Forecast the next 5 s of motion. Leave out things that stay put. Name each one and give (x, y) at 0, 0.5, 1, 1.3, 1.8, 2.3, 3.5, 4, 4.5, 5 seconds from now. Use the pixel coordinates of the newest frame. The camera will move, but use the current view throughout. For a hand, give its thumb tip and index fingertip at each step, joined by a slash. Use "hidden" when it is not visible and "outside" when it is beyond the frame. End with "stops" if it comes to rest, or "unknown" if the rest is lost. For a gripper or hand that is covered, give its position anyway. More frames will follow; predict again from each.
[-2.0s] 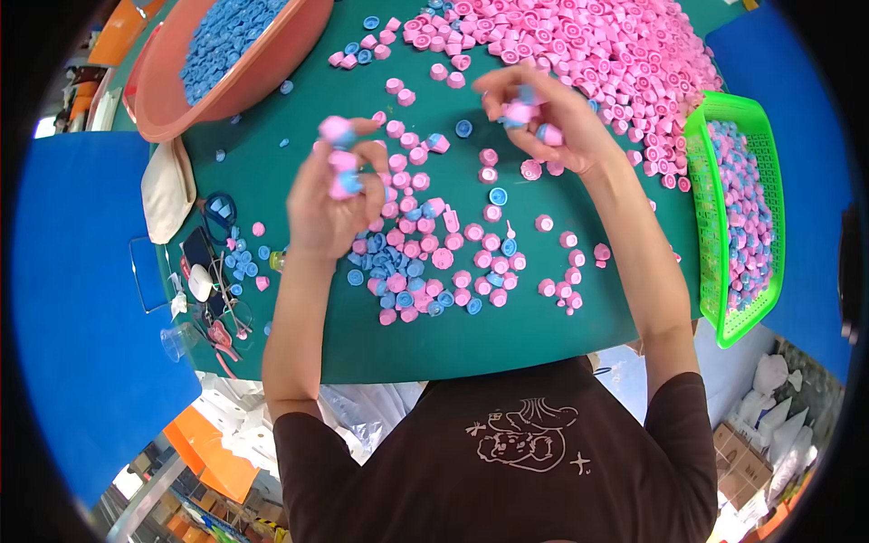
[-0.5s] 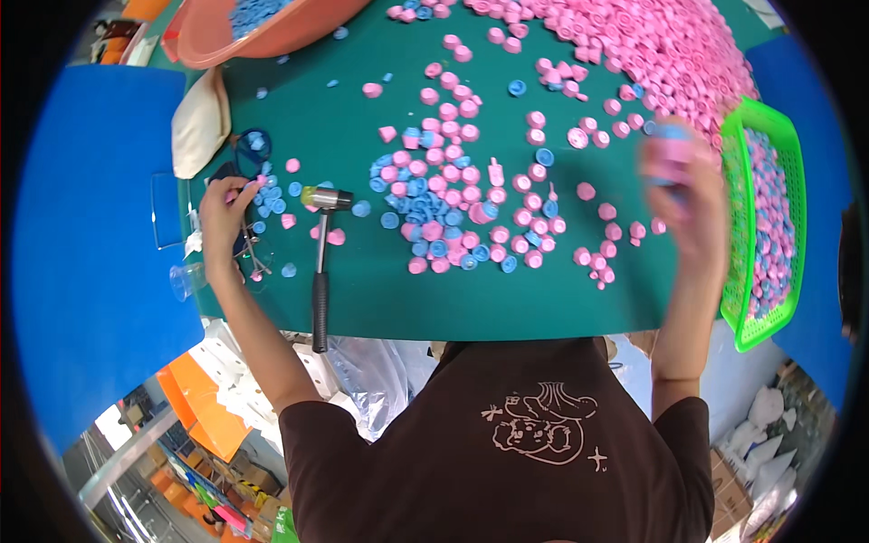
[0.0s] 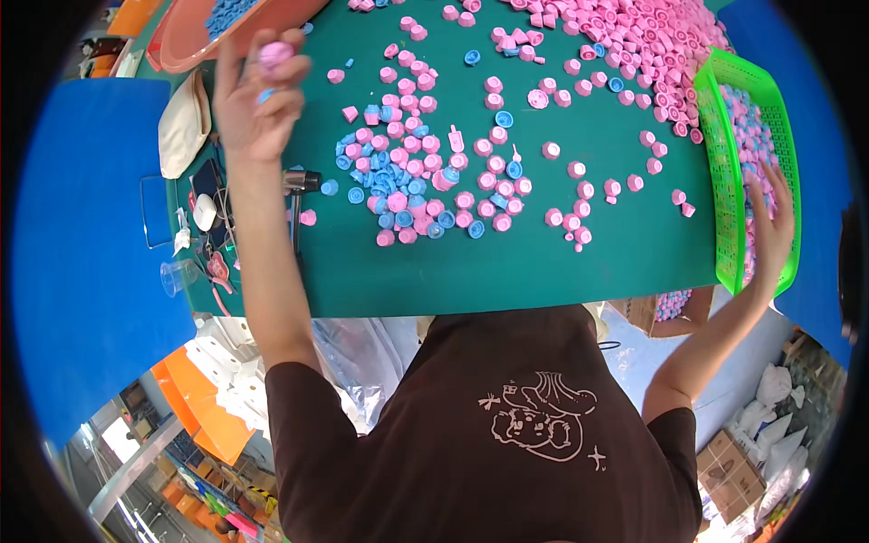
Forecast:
handful of pink-and-blue caps: (273, 68) (345, 220) (396, 220) (331, 257) (367, 220) (332, 211) hidden hidden hidden hidden
handful of pink-and-blue caps: hidden (451, 159) (405, 107) (401, 90) (396, 101) (394, 110) hidden hidden hidden hidden
pile of pink plastic caps: (645, 34) (645, 34) (645, 34) (645, 34) (645, 34) (645, 34) (645, 34) (645, 34) outside outside
left hand: (224, 44)/(267, 29) (379, 215)/(378, 194) (431, 224)/(418, 211) (299, 234)/(324, 234) (393, 210)/(372, 191) (312, 188)/(332, 172) (708, 138)/(703, 93) (449, 237)/(408, 173) (462, 89)/(449, 37) outside
right hand: (757, 178)/(765, 160) (459, 170)/(463, 157) (402, 120)/(401, 102) (385, 100)/(396, 93) (402, 119)/(394, 105) (392, 122)/(381, 107) (738, 162)/(764, 158) (577, 248)/(607, 187) (527, 50)/(556, 4) (505, 11)/outside

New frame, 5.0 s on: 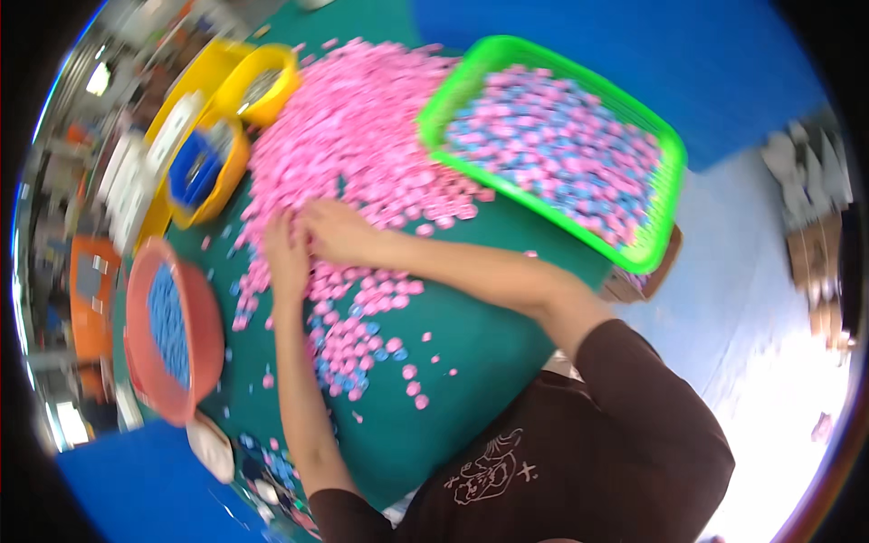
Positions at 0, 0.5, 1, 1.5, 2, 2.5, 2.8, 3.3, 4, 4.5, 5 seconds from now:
pile of pink plastic caps: (346, 149) (334, 177) (341, 194) (341, 214) (351, 230) (360, 242) (354, 254) (358, 248) (350, 233) (347, 222) (349, 217)
left hand: (303, 227)/(288, 209) (352, 309)/(304, 291) (380, 306)/(320, 301) (424, 326)/(363, 305) (423, 361)/(373, 331) (458, 382)/(423, 345) (430, 394)/(387, 359) (396, 382)/(348, 358) (379, 377)/(329, 347) (358, 350)/(311, 324) (367, 355)/(328, 322)
right hand: (309, 250)/(305, 229) (365, 267)/(344, 217) (371, 283)/(347, 245) (394, 294)/(365, 256) (413, 344)/(380, 316) (438, 356)/(400, 334) (427, 362)/(382, 329) (401, 374)/(360, 344) (361, 345)/(325, 313) (349, 322)/(321, 289) (332, 315)/(310, 288)

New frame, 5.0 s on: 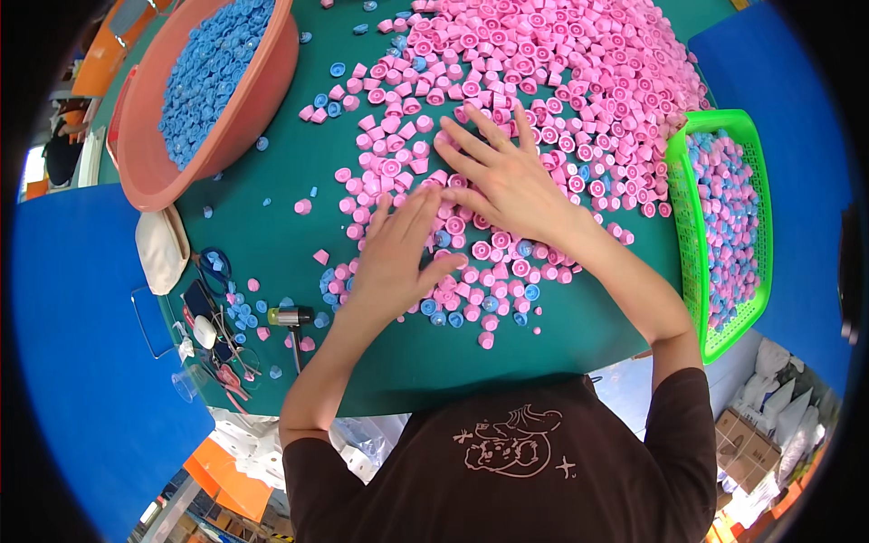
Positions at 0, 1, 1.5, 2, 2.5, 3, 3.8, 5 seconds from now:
left hand: (463, 262)/(441, 195) (434, 253)/(409, 185) (416, 258)/(396, 200) (435, 260)/(413, 193) (465, 282)/(445, 208) (514, 255)/(500, 184) (506, 233)/(499, 164) (513, 286)/(525, 225)
right hand: (450, 190)/(442, 142) (435, 178)/(418, 167) (447, 199)/(437, 172) (470, 249)/(466, 181) (534, 224)/(527, 184) (526, 227)/(521, 188) (535, 219)/(546, 174) (558, 254)/(557, 215)

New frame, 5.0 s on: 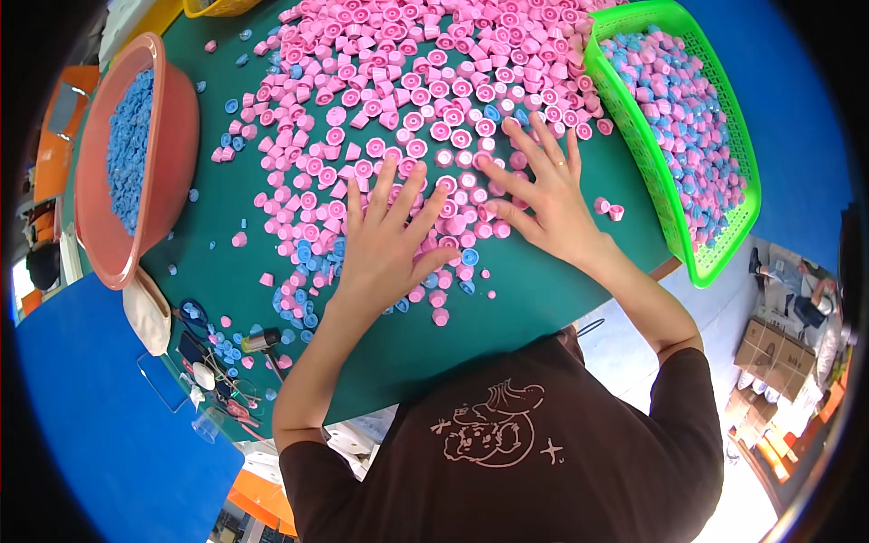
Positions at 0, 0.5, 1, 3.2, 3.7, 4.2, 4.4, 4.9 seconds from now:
pile of pink plastic caps: (428, 81) (424, 89) (425, 99) (431, 146) (425, 149) (418, 149) (415, 138) (401, 115)
left hand: (454, 254)/(446, 188) (454, 272)/(445, 207) (480, 250)/(459, 180) (390, 313)/(376, 294) (374, 311)/(368, 309) (361, 297)/(341, 280) (354, 289)/(325, 268) (340, 281)/(305, 259)
right hand: (494, 207)/(478, 167) (510, 240)/(496, 210) (504, 250)/(490, 219) (414, 272)/(392, 257) (407, 275)/(394, 273) (374, 272)/(348, 262) (365, 262)/(341, 249) (348, 230)/(321, 199)

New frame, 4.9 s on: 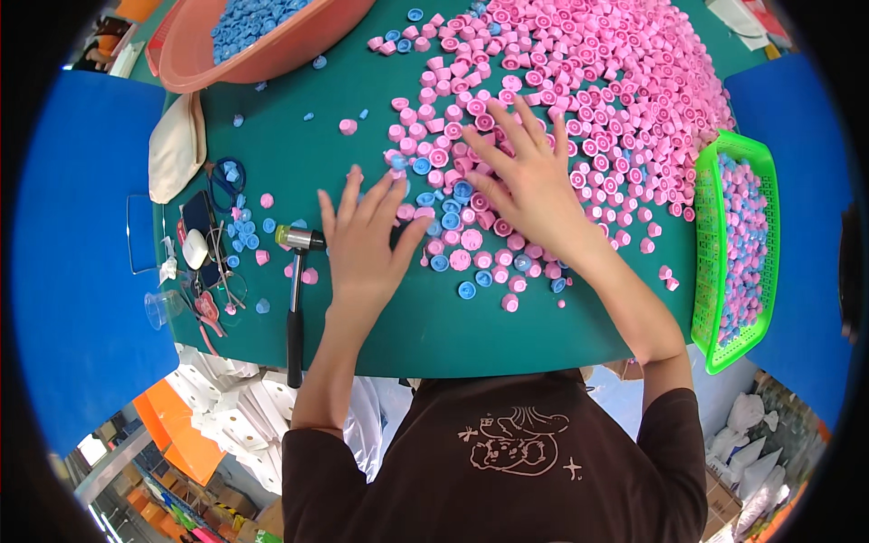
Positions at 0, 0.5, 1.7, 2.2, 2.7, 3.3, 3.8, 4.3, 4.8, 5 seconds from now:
left hand: (427, 224)/(402, 185) (453, 164)/(431, 121) (476, 135)/(477, 108) (504, 151)/(505, 120) (439, 109)/(436, 82) (488, 126)/(470, 85) (475, 116)/(452, 68) (467, 108)/(443, 69) (463, 109)/(443, 72) (434, 90)/(420, 61)
right hand: (469, 180)/(463, 138) (518, 138)/(523, 100) (521, 183)/(515, 150) (550, 155)/(551, 124) (543, 138)/(545, 103) (564, 138)/(577, 103) (565, 121)/(576, 86) (566, 105)/(574, 71) (569, 104)/(576, 74) (502, 124)/(501, 77)

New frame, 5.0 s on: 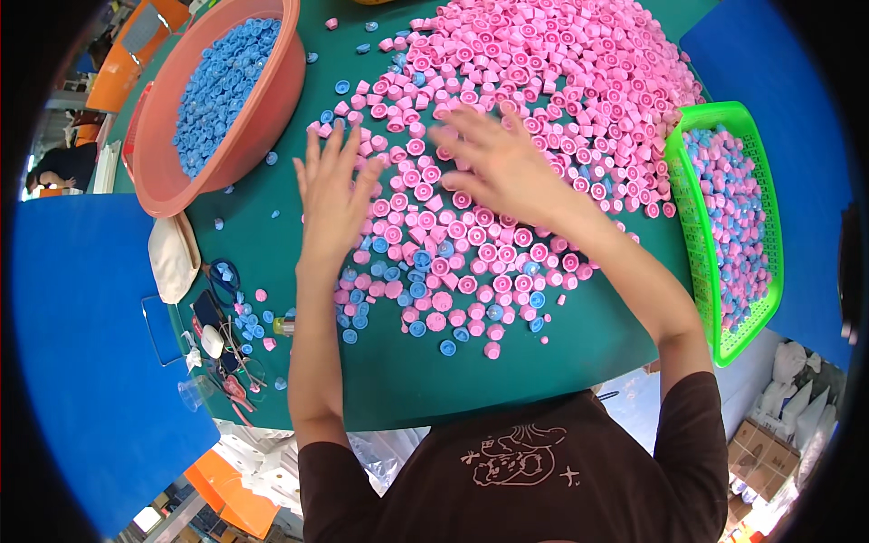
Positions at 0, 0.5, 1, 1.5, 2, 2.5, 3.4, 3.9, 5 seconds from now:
pile of pink plastic caps: (540, 119) (537, 115) (547, 110) (556, 83) stops
handful of blue plastic caps: hidden hidden hidden hidden hidden (238, 106) (315, 240) (327, 261) (327, 261)
left hand: (375, 164)/(359, 133) (301, 208)/(296, 184) (307, 228)/(299, 201) (206, 267)/(201, 243) (239, 82)/(236, 100) (224, 52)/(242, 62) (254, 209)/(293, 188) (322, 259)/(311, 248) (261, 364)/(254, 353)
right hand: (448, 178)/(436, 130) (411, 190)/(404, 135) (419, 187)/(410, 130) (412, 132)/(395, 110) (282, 41)/(303, 29) (243, 44)/(257, 48) (277, 207)/(279, 188) (668, 275)/(662, 270) (543, 331)/(527, 316)

